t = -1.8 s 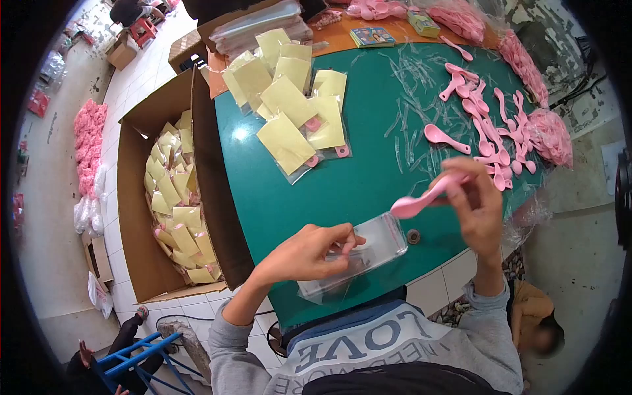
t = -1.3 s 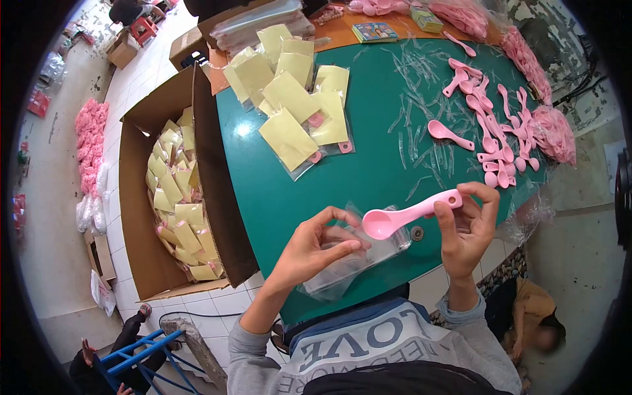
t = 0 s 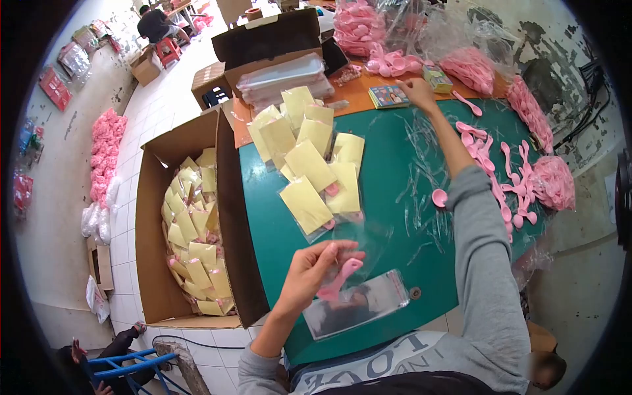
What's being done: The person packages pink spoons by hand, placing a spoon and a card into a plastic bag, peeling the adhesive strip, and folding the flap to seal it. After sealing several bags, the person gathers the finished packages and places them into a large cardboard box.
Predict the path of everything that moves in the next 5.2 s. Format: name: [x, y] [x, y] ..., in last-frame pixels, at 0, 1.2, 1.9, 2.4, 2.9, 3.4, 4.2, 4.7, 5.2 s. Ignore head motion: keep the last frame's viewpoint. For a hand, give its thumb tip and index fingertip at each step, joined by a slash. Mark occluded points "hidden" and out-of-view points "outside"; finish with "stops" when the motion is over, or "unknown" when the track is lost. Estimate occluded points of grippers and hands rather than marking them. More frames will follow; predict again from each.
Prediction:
pink plastic spoon: [339, 279] [339, 300] [346, 307] [355, 291] [357, 296] [359, 301] [365, 301] [367, 304] [366, 308]
clear plastic bag: [352, 261] [361, 289] [357, 303] [347, 277] [347, 280] [347, 287] [352, 294] [347, 283] [347, 284]
picture card with yellow back: [389, 95] [370, 285] [354, 298] [347, 260] [346, 265] [344, 271] [347, 274] [345, 278] [345, 278]
left hand: [333, 244]/[354, 246] [345, 284]/[354, 281] [317, 310]/[313, 265] [328, 316]/[315, 284] [321, 318]/[313, 285] [332, 305]/[321, 271] [329, 317]/[337, 313] [342, 323]/[337, 316] [339, 318]/[329, 308]
right hand: [393, 85]/[404, 91] [389, 282]/[396, 274] [371, 305]/[374, 300] [364, 334]/[358, 312] [340, 332]/[341, 322] [371, 359]/[374, 352] [369, 318]/[370, 310] [369, 309]/[370, 306] [368, 297]/[373, 292]

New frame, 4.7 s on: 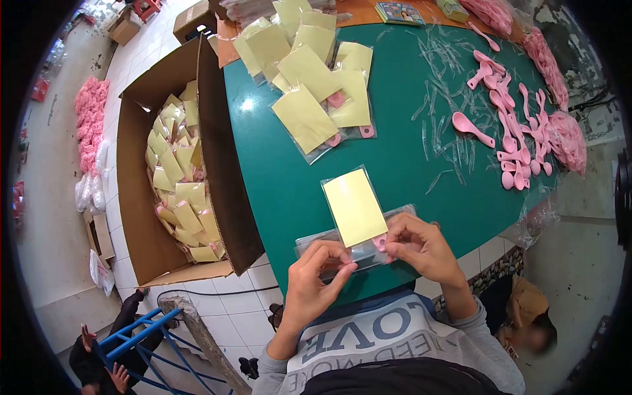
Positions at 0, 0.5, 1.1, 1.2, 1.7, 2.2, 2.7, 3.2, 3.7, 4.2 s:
pink plastic spoon: [380, 241] [380, 245] [383, 224] [365, 159] [327, 108] stops
clear plastic bag: [357, 214] [356, 215] [354, 188] [345, 119] [338, 78] stops
picture card with yellow back: [354, 207] [354, 208] [352, 179] [343, 109] [338, 75] stops
pink plastic spoon: [474, 129] [474, 129] [474, 129] [474, 129] [471, 135] [444, 216] [439, 202] [435, 199] [434, 205] [393, 180]
clear plastic bag: hidden hidden hidden [363, 245] [363, 245] [375, 243] [361, 241] [364, 236] [376, 232] [419, 142]
left hand: [352, 265]/[346, 255] [348, 259]/[336, 245] [343, 242]/[336, 208] [327, 175]/[319, 137] [387, 228]/[386, 211] [382, 219]/[381, 210] [375, 216]/[368, 201] [383, 213]/[380, 197] [400, 209]/[399, 188] [389, 151]/[411, 167]
right hand: [386, 248]/[387, 243] [384, 232]/[390, 226] [405, 228]/[400, 198] [437, 188]/[435, 154] [486, 142]/[488, 134] [469, 210]/[469, 203] [472, 192]/[480, 180] [472, 187]/[484, 174] [464, 186]/[474, 169] [461, 188]/[429, 145]

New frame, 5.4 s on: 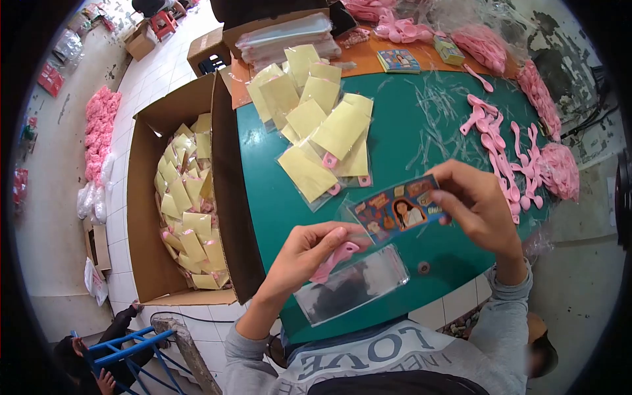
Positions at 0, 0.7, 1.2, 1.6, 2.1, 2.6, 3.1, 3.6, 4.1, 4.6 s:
pink plastic spoon: [333, 262] [377, 303] [372, 303] [386, 301] [377, 268] [379, 268] [372, 283] [376, 289] [377, 298] [381, 296]
clear plastic bag: [346, 242] [388, 289] [385, 293] [391, 293] [370, 252] [369, 254] [360, 272] [362, 277] [361, 277] [362, 270]
picture card with yellow back: [397, 208] [390, 294] [385, 295] [386, 296] [371, 240] [370, 242] [360, 253] [360, 260] [361, 268] [363, 266]
left hand: [345, 230]/[361, 230] [383, 293]/[378, 238] [344, 304]/[356, 256] [345, 307]/[343, 259] [333, 291]/[327, 262] [337, 297]/[331, 266] [340, 286]/[340, 259] [340, 297]/[359, 289] [355, 317]/[350, 308] [357, 309]/[351, 300]
right hand: [434, 196]/[428, 185] [396, 289]/[397, 276] [403, 285]/[413, 276] [410, 281]/[414, 275] [372, 307]/[370, 288] [358, 305]/[362, 297] [416, 341]/[420, 327] [389, 303]/[386, 281] [383, 307]/[384, 301] [385, 292]/[385, 292]

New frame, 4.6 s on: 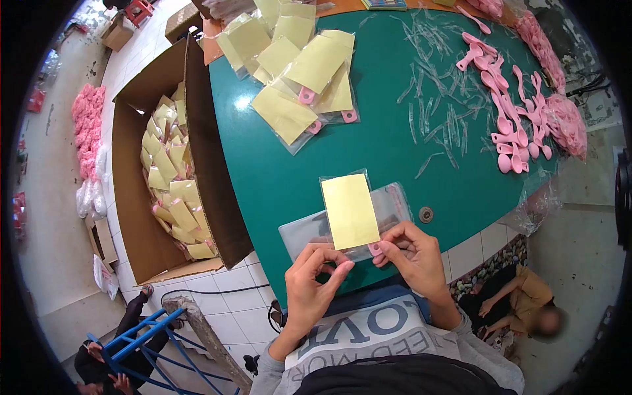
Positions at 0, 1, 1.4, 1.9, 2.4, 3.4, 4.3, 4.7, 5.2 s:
pink plastic spoon: [376, 249] [317, 99] [317, 94] [318, 88] [318, 82] stops
clear plastic bag: [352, 217] [301, 70] [303, 55] stops
picture card with yellow back: [351, 211] [301, 64] [303, 50] stops
pink plastic spoon: hidden hidden hidden [415, 89] [422, 44] [439, 188] [423, 178] stops
pink plastic spoon: hidden hidden hidden [429, 113] [390, 108] stops
left hand: [351, 265]/[343, 255] [325, 134]/[319, 99] [341, 121]/[343, 90] [378, 82]/[380, 75] [366, 196]/[365, 179] [353, 198]/[352, 172] [361, 212]/[356, 207] [362, 210]/[361, 206] [363, 208]/[358, 191]
right hand: [382, 243]/[382, 244] [480, 61]/[471, 53] [480, 45]/[473, 36] [443, 97]/[430, 85] [431, 73]/[424, 48] [462, 172]/[469, 151] [460, 168]/[477, 143] stops

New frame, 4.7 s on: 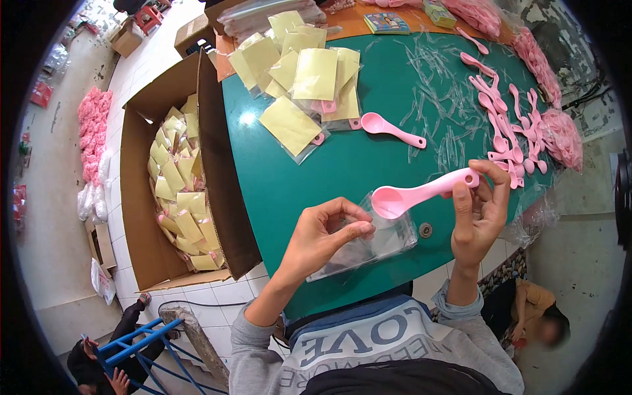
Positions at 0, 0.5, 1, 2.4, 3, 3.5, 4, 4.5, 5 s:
pink plastic spoon: [425, 193] [425, 193] [413, 196] [337, 203] [339, 221] [361, 236] [365, 248] [373, 227] [370, 234]
clear plastic bag: [354, 236] [356, 231] [359, 226] [352, 169] [354, 201] [382, 228] [377, 241] [382, 228] [366, 213]
picture card with yellow back: hidden hidden [385, 21] [385, 14] [432, 152] [395, 225] [371, 238] [371, 221] [364, 197]
left hand: [368, 225]/[366, 221] [369, 223]/[364, 208] [372, 220]/[371, 204] [339, 159]/[362, 167] [356, 186]/[373, 195] [371, 216]/[377, 216] [333, 264]/[336, 206] [327, 245]/[301, 198] [340, 267]/[333, 230]
right hand: [458, 183]/[474, 162] [456, 185]/[474, 163] [441, 186]/[452, 160] [395, 11]/[399, 7] [451, 152]/[452, 141] [410, 219]/[422, 205] [395, 239]/[405, 228] [406, 228]/[408, 216] [363, 276]/[364, 263]

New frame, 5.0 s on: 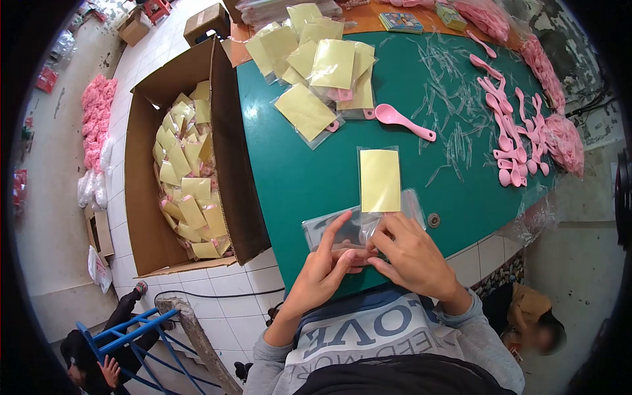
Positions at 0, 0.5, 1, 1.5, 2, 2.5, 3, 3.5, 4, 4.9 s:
pink plastic spoon: [384, 218] [380, 225] [376, 232] [375, 221] [379, 229] [388, 238] [384, 240] [346, 141] stops
clear plastic bag: [380, 197] [375, 215] [363, 216] [362, 209] [362, 211] [365, 207] [360, 208] [333, 111] stops
picture card with yellow back: [380, 181] [375, 202] [361, 195] [357, 186] [359, 195] [364, 201] [360, 203] [332, 107] stops
pink plastic spoon: [405, 122] [405, 122] [405, 122] [405, 122] [405, 122] [405, 122] [405, 122] [405, 122] [408, 124] [439, 181]
left hand: [352, 252]/[346, 214] [356, 242]/[344, 206] [354, 236]/[359, 212] [368, 254]/[357, 206] [357, 255]/[354, 246] [364, 254]/[356, 247] [356, 253]/[348, 231] [335, 158]/[327, 128] [383, 209]/[389, 193] [370, 199]/[373, 189]
right hand: [374, 262]/[376, 248] [369, 279]/[370, 273] [528, 126]/[521, 124] [390, 232]/[384, 219] [390, 241]/[392, 233] [395, 228]/[397, 228] [391, 230]/[387, 208] [431, 133]/[430, 116] [428, 139]/[430, 129] [469, 170]/[472, 164]

